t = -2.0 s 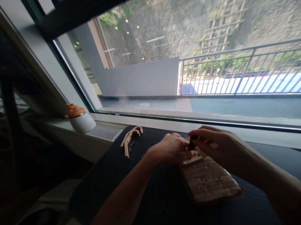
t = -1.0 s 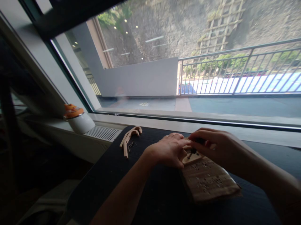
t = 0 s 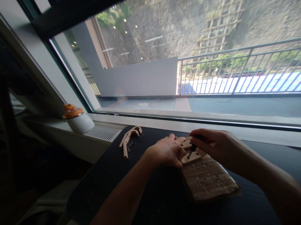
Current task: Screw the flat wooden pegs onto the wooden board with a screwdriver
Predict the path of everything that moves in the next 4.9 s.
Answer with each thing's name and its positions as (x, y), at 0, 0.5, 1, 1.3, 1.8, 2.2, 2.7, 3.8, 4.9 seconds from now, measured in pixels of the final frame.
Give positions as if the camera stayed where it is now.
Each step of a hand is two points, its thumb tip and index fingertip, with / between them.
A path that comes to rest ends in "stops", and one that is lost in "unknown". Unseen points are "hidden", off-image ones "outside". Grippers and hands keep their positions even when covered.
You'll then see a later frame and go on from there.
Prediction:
left hand: (185, 169)/(187, 140) (183, 166)/(186, 142) (183, 166)/(186, 144) (183, 167)/(185, 145) (183, 167)/(185, 144) (184, 167)/(186, 144) (184, 168)/(186, 145) (193, 155)/(191, 148) (197, 151)/(188, 154)
right hand: (193, 140)/(189, 137) (192, 141)/(186, 133) (190, 141)/(188, 139) (189, 141)/(188, 135) (190, 139)/(189, 136) (192, 140)/(182, 132) (190, 137)/(189, 133) (192, 137)/(185, 136) (193, 136)/(189, 133)

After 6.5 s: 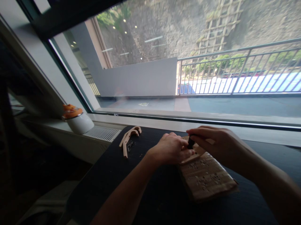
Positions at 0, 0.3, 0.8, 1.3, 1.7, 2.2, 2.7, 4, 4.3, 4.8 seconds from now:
black and red screwdriver: (191, 142) (191, 143) (191, 141) (190, 142) (189, 142) (191, 143) (192, 157) (191, 154) (191, 155) (190, 157)
left hand: (195, 153)/(186, 154) (196, 150)/(188, 154) (195, 150)/(189, 153) (194, 151)/(187, 153) (194, 153)/(188, 153) (196, 155)/(188, 154) (190, 167)/(190, 166) (196, 167)/(189, 167) (196, 167)/(193, 165) (188, 177)/(181, 137)
right hand: (194, 138)/(186, 134) (190, 136)/(187, 135) (195, 138)/(186, 135) (190, 137)/(188, 135) (189, 138)/(185, 138) (195, 137)/(188, 142) (193, 150)/(193, 157) (197, 151)/(193, 156) (192, 150)/(194, 153) (188, 145)/(193, 151)

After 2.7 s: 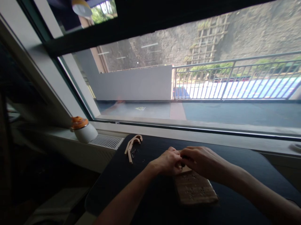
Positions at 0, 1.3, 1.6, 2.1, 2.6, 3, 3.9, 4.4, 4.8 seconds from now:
black and red screwdriver: (182, 162) (182, 161) (182, 161) (182, 162) (181, 169) (181, 161) (181, 153) (183, 153) (184, 157)
left hand: (182, 169)/(182, 169) (186, 169)/(181, 169) (186, 169)/(184, 168) (181, 177)/(175, 146) (180, 180)/(167, 151) (178, 176)/(169, 150) (174, 174)/(170, 164) (175, 168)/(175, 167) (175, 169)/(176, 165)
right hand: (182, 158)/(183, 163) (186, 158)/(183, 161) (183, 158)/(184, 160) (180, 154)/(184, 158) (177, 158)/(181, 162) (179, 155)/(184, 161) (182, 148)/(183, 155) (187, 152)/(184, 155) (188, 155)/(187, 160)

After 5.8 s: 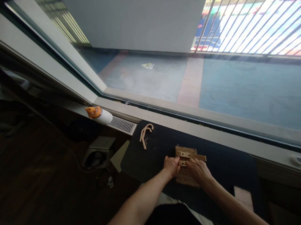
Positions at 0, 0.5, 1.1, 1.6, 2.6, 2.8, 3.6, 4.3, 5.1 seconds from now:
black and red screwdriver: (186, 163) (187, 164) (187, 165) hidden hidden hidden hidden hidden (200, 166)

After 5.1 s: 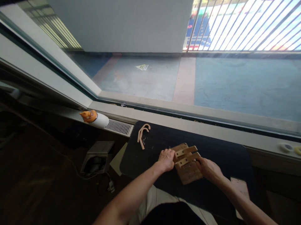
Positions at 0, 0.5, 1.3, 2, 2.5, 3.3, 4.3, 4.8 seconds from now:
black and red screwdriver: (197, 160) (197, 168) (196, 159) (196, 159) (197, 159) (197, 159) (198, 169) (192, 162)
wooden board with two flat pegs attached: (187, 164) (182, 161) (181, 160) (181, 161) (182, 161) (182, 159) (184, 156) (181, 157)
left hand: (173, 164)/(177, 157) (171, 160)/(172, 157) (177, 178)/(175, 176) (176, 176)/(174, 174) (176, 175)/(174, 174) (177, 175)/(175, 173) (167, 150)/(166, 146) (175, 164)/(172, 146)
right hand: (197, 161)/(198, 165) (198, 166)/(196, 169) (193, 156)/(192, 161) (193, 157)/(192, 162) (192, 156)/(192, 161) (194, 156)/(193, 159) (196, 168)/(196, 172) (193, 164)/(188, 159)

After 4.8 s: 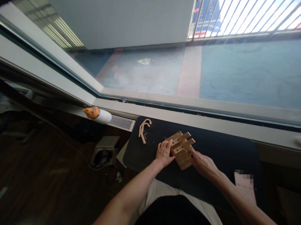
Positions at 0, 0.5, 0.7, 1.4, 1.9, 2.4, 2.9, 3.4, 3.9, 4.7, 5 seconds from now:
black and red screwdriver: (192, 156) (184, 154) (183, 153) hidden hidden hidden hidden hidden hidden hidden hidden
left hand: (175, 158)/(172, 140) (174, 155)/(172, 140) (173, 155)/(172, 140) (174, 156)/(172, 139) (173, 158)/(172, 155) (174, 158)/(172, 150) stops
right hand: (193, 158)/(188, 153) (185, 155)/(183, 156) (184, 154)/(182, 156) (176, 156)/(176, 151) (175, 154)/(176, 148) (174, 153)/(175, 147) (183, 149)/(181, 149) (179, 151)/(179, 153) (176, 153)/(177, 147) (177, 150)/(178, 149) (177, 152)/(179, 150)

